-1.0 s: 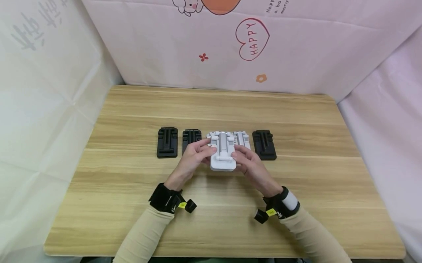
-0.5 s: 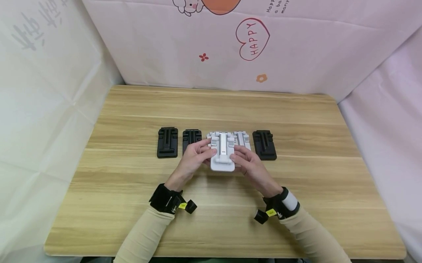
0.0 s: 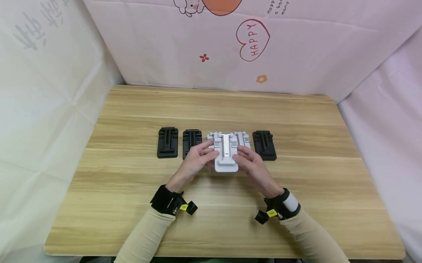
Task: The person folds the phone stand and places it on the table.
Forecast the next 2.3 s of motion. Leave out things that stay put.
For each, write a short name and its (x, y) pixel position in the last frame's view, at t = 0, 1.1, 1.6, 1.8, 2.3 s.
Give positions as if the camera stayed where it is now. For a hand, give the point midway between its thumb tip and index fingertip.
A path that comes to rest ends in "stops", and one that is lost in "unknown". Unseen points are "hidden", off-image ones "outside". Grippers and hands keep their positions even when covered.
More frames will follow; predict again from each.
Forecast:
white folded phone stand: (226, 153) (290, 142) (289, 143) stops
right hand: (240, 150) (300, 138) (299, 140) (300, 141) (301, 144)

